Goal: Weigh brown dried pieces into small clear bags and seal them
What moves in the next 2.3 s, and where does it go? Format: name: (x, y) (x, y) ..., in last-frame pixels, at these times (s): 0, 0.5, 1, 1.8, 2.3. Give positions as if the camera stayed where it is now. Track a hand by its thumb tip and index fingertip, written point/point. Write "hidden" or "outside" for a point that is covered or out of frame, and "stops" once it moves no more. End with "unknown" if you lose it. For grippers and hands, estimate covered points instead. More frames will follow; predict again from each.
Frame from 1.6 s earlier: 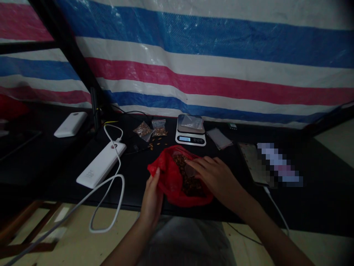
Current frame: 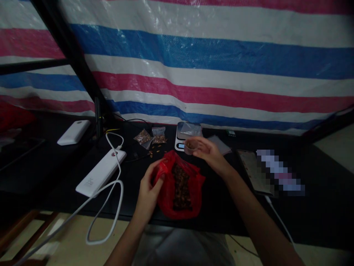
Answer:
small clear plastic cup: (191, 147) (208, 130) (211, 131) (200, 138) (203, 136)
small clear zip bag: (191, 129) (191, 129) (199, 130) (188, 136) (190, 136)
left hand: (164, 174)/(163, 162) (183, 139)/(187, 128) (204, 137)/(205, 128) (196, 142)/(195, 133) (196, 142)/(195, 133)
right hand: (191, 154)/(189, 140) (207, 133)/(209, 125) (211, 133)/(212, 125) (201, 141)/(196, 131) (204, 139)/(202, 132)

